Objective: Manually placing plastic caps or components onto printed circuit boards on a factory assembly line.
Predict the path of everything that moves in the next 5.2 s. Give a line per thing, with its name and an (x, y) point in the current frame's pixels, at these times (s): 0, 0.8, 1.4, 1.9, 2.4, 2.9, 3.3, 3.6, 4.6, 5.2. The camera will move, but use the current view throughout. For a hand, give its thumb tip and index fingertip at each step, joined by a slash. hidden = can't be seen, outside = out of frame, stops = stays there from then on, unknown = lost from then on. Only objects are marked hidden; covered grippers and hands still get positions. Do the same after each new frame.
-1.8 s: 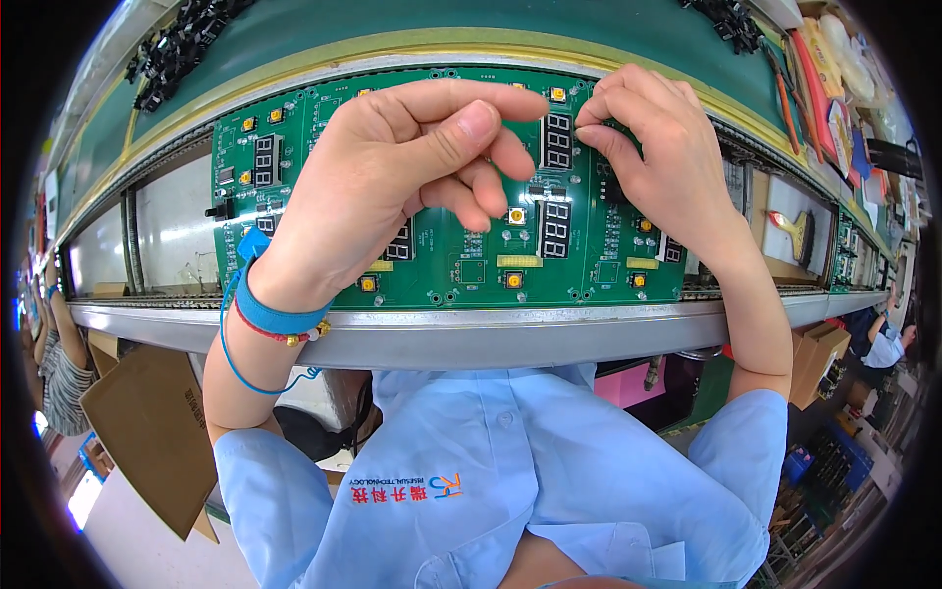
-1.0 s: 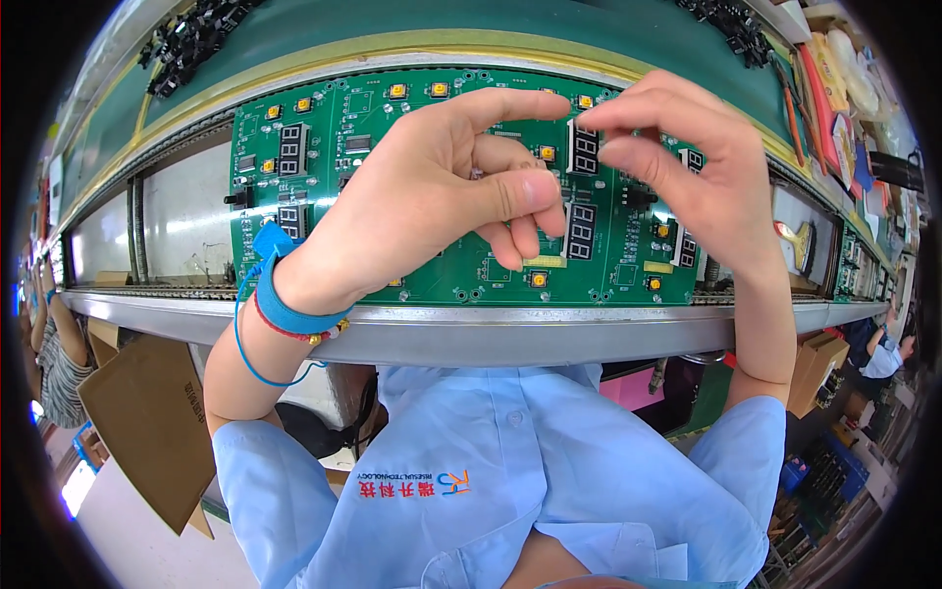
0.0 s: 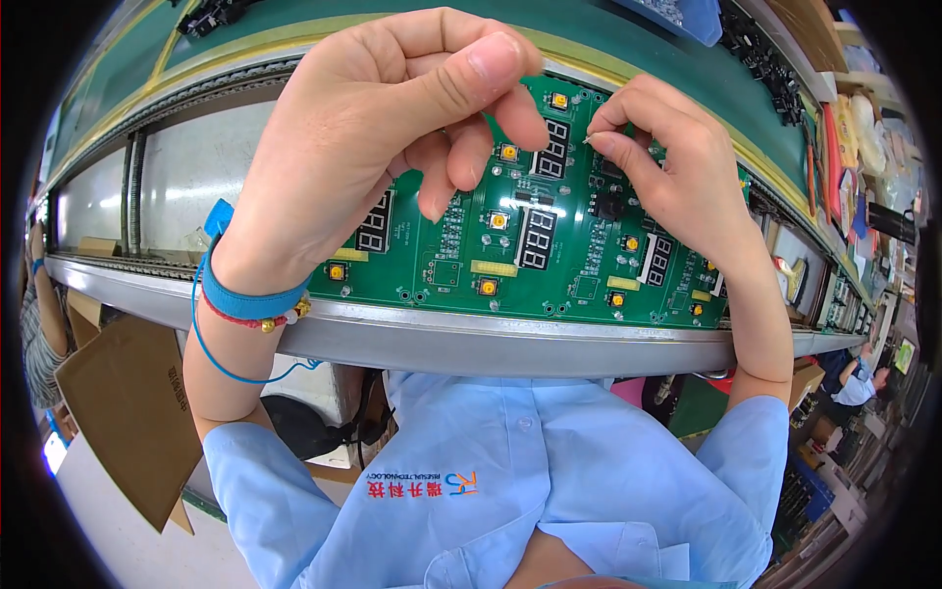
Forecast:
small clear LED: hidden (523, 86) (553, 103) (514, 88) (446, 114) (447, 112) (443, 122) hidden hidden hidden
left hand: (473, 38)/(516, 55) (518, 74)/(536, 78) (526, 93)/(527, 119) outside/(412, 7) unknown
right hand: (602, 140)/(609, 133) (595, 149)/(604, 142) (555, 122)/(545, 81) (517, 88)/(520, 77) (460, 107)/(469, 98) (458, 114)/(471, 105) (459, 121)/(469, 109) (685, 35)/(689, 21) (772, 126)/(775, 105) (762, 120)/(764, 103)

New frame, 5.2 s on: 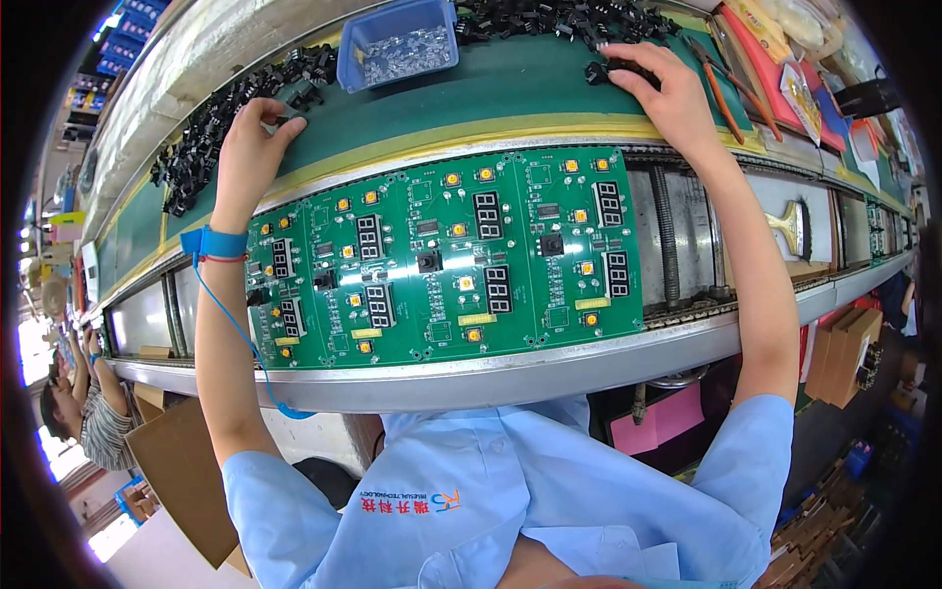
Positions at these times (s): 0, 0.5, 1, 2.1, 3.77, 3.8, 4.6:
black plastic component: (618, 66) (634, 70) (544, 165) (545, 176) stops
black plastic component: (280, 118) (317, 131) (348, 159) (408, 184) (426, 192) stops
black plastic component: (595, 72) (595, 72) (595, 72) (595, 72) (535, 301) (533, 296) (562, 320)
left hand: (296, 120)/(278, 103) (322, 136)/(337, 114) (357, 165)/(365, 127) (407, 198)/(415, 171) (279, 119)/(280, 113) (275, 125)/(282, 117) (246, 237)/(249, 208)
right hand: (616, 75)/(610, 54) (641, 69)/(629, 56) (546, 177)/(550, 157) (599, 85)/(595, 62) (580, 328)/(557, 300) (578, 327)/(557, 298) (624, 58)/(613, 42)

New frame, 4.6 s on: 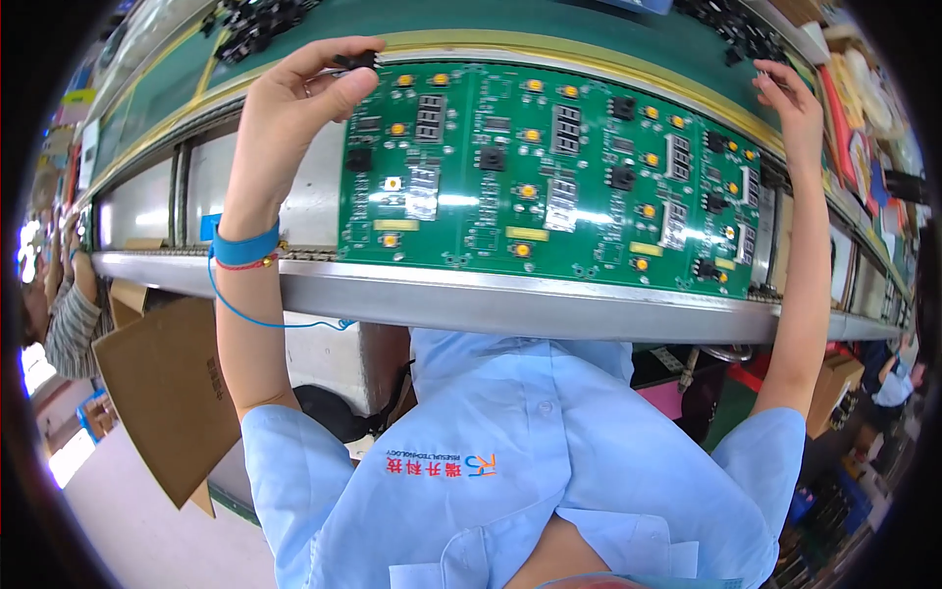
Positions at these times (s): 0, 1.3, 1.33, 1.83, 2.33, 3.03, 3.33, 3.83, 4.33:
black plastic component: (358, 60) (535, 89) stops
black plastic component: hidden (327, 81) (331, 82) (362, 83) (382, 77) (383, 72) (383, 70) (379, 73) (395, 82)
black plastic component: hidden hidden hidden outside (552, 216) (540, 231) (535, 238) (527, 248) (527, 248)
left hand: (369, 77)/(375, 50) (332, 87)/(345, 60) (336, 85)/(346, 57) (364, 98)/(367, 71) (377, 87)/(389, 59) (374, 85)/(384, 57) (376, 81)/(384, 54) (371, 82)/(380, 60) (388, 88)/(394, 65)
right hand: (762, 77)/(755, 61) outside outside (486, 14)/outside (565, 223)/(525, 193) (517, 259)/(485, 222) (522, 263)/(485, 202) (745, 55)/(756, 63) (761, 54)/(758, 56)

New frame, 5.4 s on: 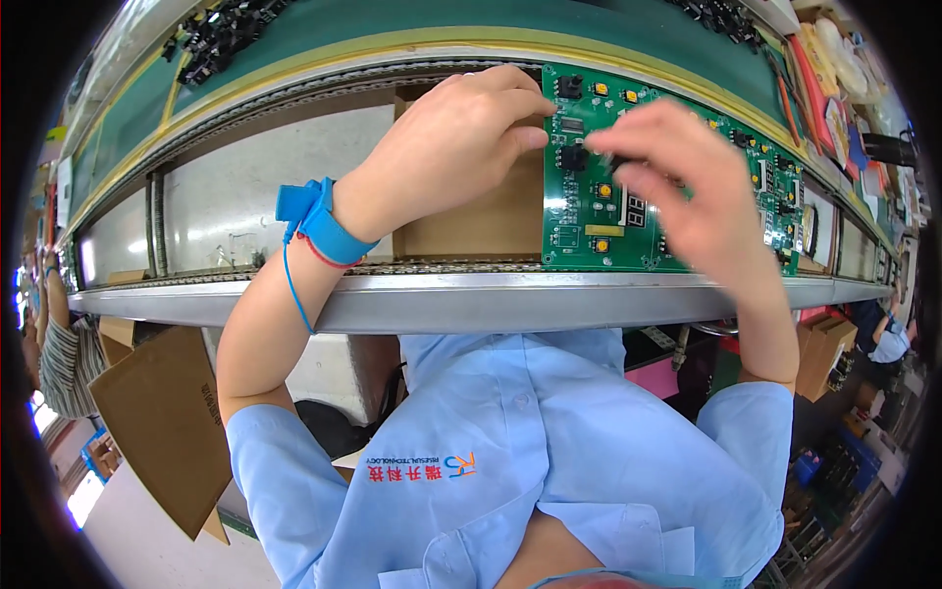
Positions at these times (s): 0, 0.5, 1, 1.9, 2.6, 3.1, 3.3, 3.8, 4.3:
green circuit board panel: (714, 188) (714, 188) (714, 188) (827, 229) (847, 241) (866, 239) stops
black plastic component: (624, 165) (574, 240) (577, 237) hidden hidden hidden hidden hidden hidden
left hand: (528, 134)/(544, 107) (501, 115)/(519, 83) (501, 124)/(522, 92) (509, 185)/(530, 157) (516, 177)/(529, 154) (520, 180)/(527, 161) (492, 172)/(496, 160) (478, 212)/(461, 211) (472, 226)/(453, 221)
right hand: (631, 172)/(606, 141) (595, 252)/(569, 208) (591, 243)/(569, 201) (740, 253)/(737, 250) (813, 245)/(811, 248) (719, 49)/(716, 47) (664, 18)/(660, 24) (678, 26)/(670, 34) (678, 29)/(671, 37)

